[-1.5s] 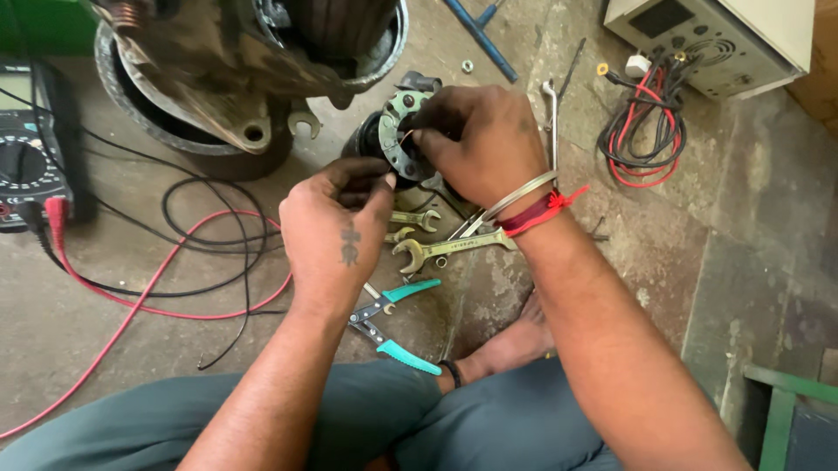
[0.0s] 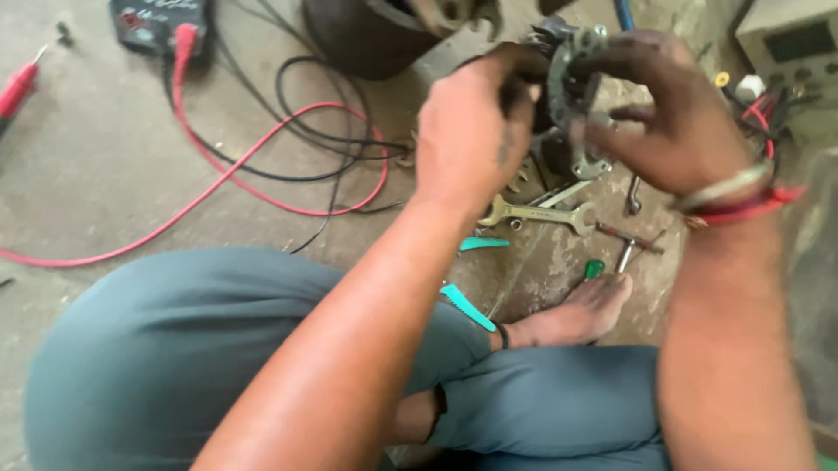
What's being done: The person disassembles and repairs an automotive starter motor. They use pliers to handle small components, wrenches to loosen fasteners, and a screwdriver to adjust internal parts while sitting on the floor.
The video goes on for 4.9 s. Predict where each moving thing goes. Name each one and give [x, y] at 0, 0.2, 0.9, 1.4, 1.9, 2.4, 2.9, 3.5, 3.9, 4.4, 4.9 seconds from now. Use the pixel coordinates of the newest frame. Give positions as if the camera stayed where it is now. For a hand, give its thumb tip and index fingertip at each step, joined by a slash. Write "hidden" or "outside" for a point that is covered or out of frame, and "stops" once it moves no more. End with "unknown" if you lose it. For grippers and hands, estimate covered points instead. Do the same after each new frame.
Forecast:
round metal brush holder plate: [576, 102] [568, 81] [554, 61] [532, 74] [535, 49] [535, 49] [535, 49] [542, 49] [545, 52] [533, 50] [536, 58]
thin black wire with stripped copper end: hidden hidden hidden [497, 94] [493, 116] [505, 243] [534, 228] [526, 194] [516, 188] [515, 185] [512, 173]
left hand: [528, 85]/[536, 60] [524, 85]/[530, 59] [521, 89]/[498, 82] [487, 93]/[462, 78] [489, 119]/[476, 119] [564, 229]/[615, 183] [565, 108]/[551, 90] [569, 123]/[618, 67] [577, 109]/[629, 62] [557, 106]/[602, 58] [566, 119]/[602, 62]
right hand: [583, 126]/[595, 64] [548, 149]/[576, 48] [574, 107]/[577, 46] [562, 97]/[566, 71] [560, 123]/[560, 121] [521, 215]/[506, 201] [566, 180]/[563, 179] [560, 149]/[556, 149] [552, 152]/[550, 147] [551, 151]/[550, 147] [545, 147]/[548, 146]

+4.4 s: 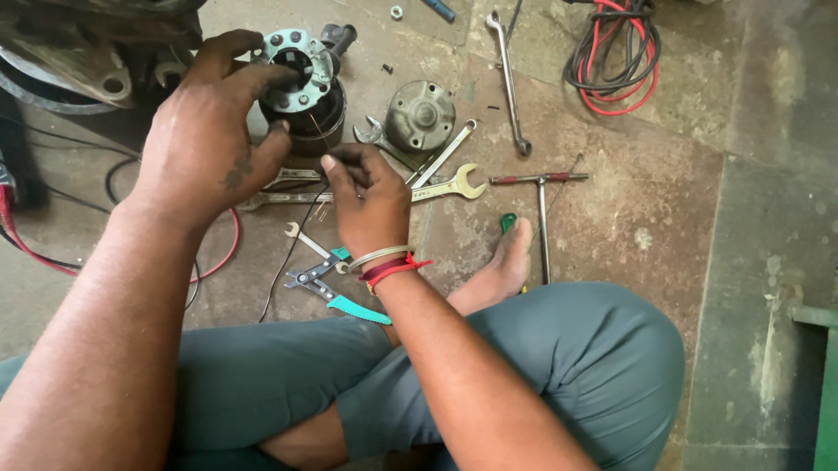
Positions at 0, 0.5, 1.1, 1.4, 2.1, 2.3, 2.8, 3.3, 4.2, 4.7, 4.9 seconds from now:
round metal brush holder plate: [293, 69] [299, 75] [300, 77] [300, 76] [303, 79] [304, 79] [321, 90] [317, 86] [318, 105] stops
thin black wire with stripped copper end: [312, 207] [305, 197] [287, 197] [290, 195] [280, 200] [258, 230] hidden hidden hidden hidden hidden
left hand: [280, 133]/[287, 74] [292, 141]/[291, 77] [309, 142]/[281, 77] [308, 140]/[283, 76] [311, 136]/[287, 80] [304, 127]/[286, 80] [290, 145]/[290, 83] [290, 140]/[291, 78] [300, 155]/[292, 106] [302, 155]/[303, 105] [301, 154]/[300, 106]
right hand: [328, 161]/[332, 156] [323, 160]/[332, 155] [326, 161]/[332, 155] [327, 158]/[334, 154] [321, 153]/[330, 151] [320, 146]/[327, 142] [325, 144]/[334, 143] [322, 138]/[330, 137] [304, 119]/[320, 112] [228, 110]/[273, 48] [259, 140]/[289, 84]

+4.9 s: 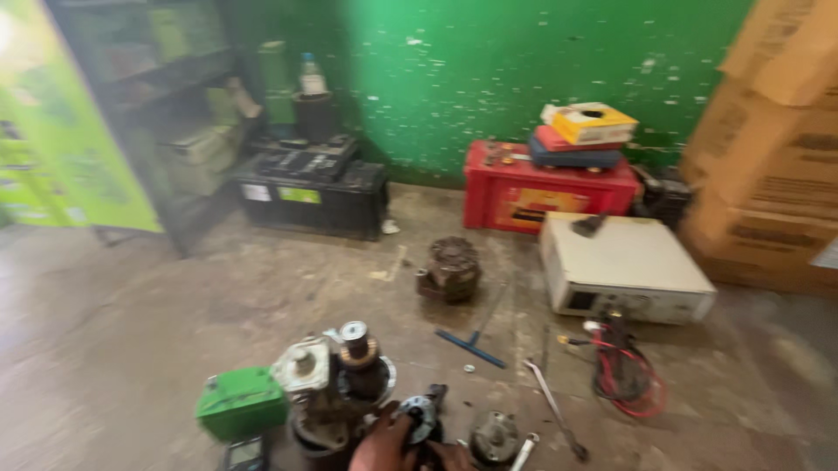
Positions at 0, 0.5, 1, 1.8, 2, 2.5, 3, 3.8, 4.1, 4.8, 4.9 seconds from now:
left hand: [413, 451]/[412, 417] [414, 461]/[417, 422] [414, 462]/[418, 420] [417, 470]/[416, 416] [419, 470]/[415, 416] [418, 466]/[417, 419] [410, 460]/[411, 421] [394, 454]/[386, 427] [390, 470]/[386, 452] [401, 452]/[400, 443] [400, 451]/[404, 444]
right hand: [404, 437]/[416, 406] [425, 458]/[430, 449] [425, 461]/[432, 455] [433, 462]/[433, 456] [432, 460]/[436, 454] [434, 457]/[441, 449] [424, 459]/[429, 454] [423, 445]/[429, 440] [430, 447]/[430, 449] stops

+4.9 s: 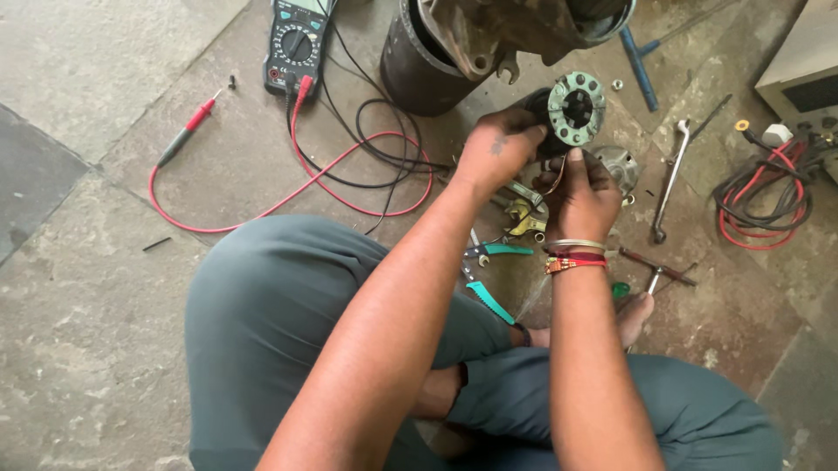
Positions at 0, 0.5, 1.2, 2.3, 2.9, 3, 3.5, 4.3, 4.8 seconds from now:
round metal brush holder plate: [576, 109] [576, 109] [576, 109] [576, 109] [576, 109] [576, 109] [598, 109] [574, 104] [576, 105]
thin black wire with stripped copper end: [555, 183] [548, 184] [537, 184] [540, 172] [549, 150] [555, 145] hidden hidden hidden
left hand: [542, 130]/[540, 126] [542, 132]/[532, 128] [545, 140]/[536, 137] [563, 139]/[549, 132] [553, 145]/[563, 128] [554, 149]/[568, 132] [578, 154]/[619, 121] [566, 141]/[583, 103] [567, 144]/[594, 101]
right hand: [578, 154]/[572, 153] [574, 152]/[569, 154] [553, 157]/[554, 151] [557, 157]/[566, 148] [563, 142]/[566, 139] [565, 142]/[568, 139] stops

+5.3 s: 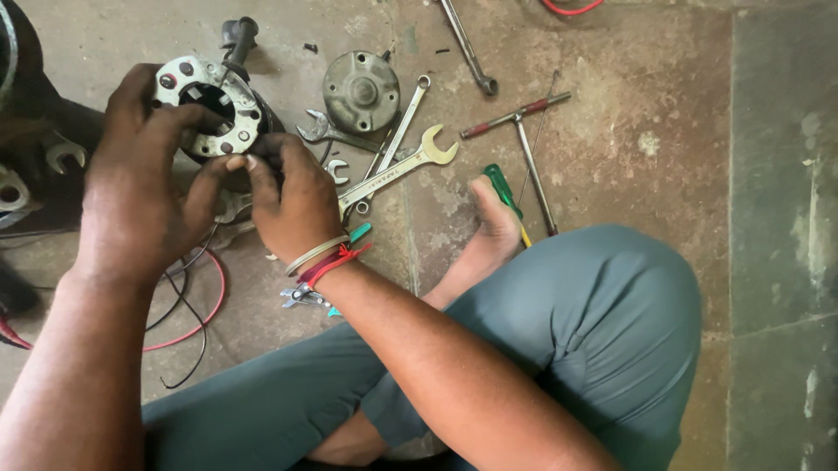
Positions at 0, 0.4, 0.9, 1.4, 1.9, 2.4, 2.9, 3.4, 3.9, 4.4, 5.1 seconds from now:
round metal brush holder plate: [207, 106] [205, 109] [224, 102] [210, 100] [207, 101] [213, 102] [212, 104] [212, 99] [212, 89] [201, 81] [205, 95]
thin black wire with stripped copper end: hidden hidden [243, 189] [257, 161] [253, 183] [305, 224] [285, 235] [286, 271] [294, 254] [287, 158] [286, 202]
left hand: [235, 168]/[202, 116] [239, 168]/[204, 110] [233, 154]/[209, 94] [242, 160]/[225, 112] [233, 154]/[216, 105] [233, 161]/[220, 110] [235, 163]/[220, 103] [239, 153]/[219, 102] [239, 149]/[211, 98] [235, 139]/[205, 99] [221, 152]/[195, 104]
right hand: [254, 159]/[261, 144] [253, 161]/[257, 146] [251, 160]/[263, 145] [249, 118]/[249, 105] [262, 121]/[257, 152] [262, 147]/[254, 158] [263, 150]/[255, 165] [266, 152]/[270, 145] [273, 152]/[275, 129] [248, 153]/[268, 114] [262, 153]/[242, 94]

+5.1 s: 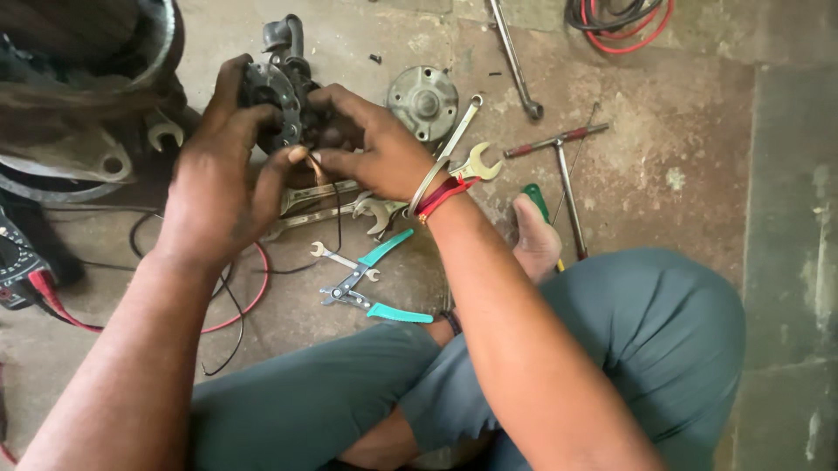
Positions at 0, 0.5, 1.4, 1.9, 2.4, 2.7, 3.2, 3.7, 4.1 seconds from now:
round metal brush holder plate: [275, 105] [279, 103] [280, 92] [277, 94] [284, 90] [281, 96] stops
thin black wire with stripped copper end: [337, 207] [323, 194] [317, 235] [316, 182] [346, 224] [333, 239] [367, 253] [355, 238] [374, 227]
left hand: [291, 156]/[275, 111] [299, 154]/[274, 119] [299, 147]/[282, 111] [298, 147]/[277, 113] [304, 139]/[285, 108] [303, 148]/[284, 111] [305, 147]/[283, 114] [301, 154]/[284, 115] [298, 150]/[291, 114]
right hand: [321, 161]/[309, 106] [322, 154]/[318, 100] [318, 154]/[330, 136] [320, 144]/[324, 131] [326, 129]/[319, 140] [320, 162]/[338, 133] [322, 153]/[333, 132] [324, 134]/[315, 149] [325, 133]/[318, 144]

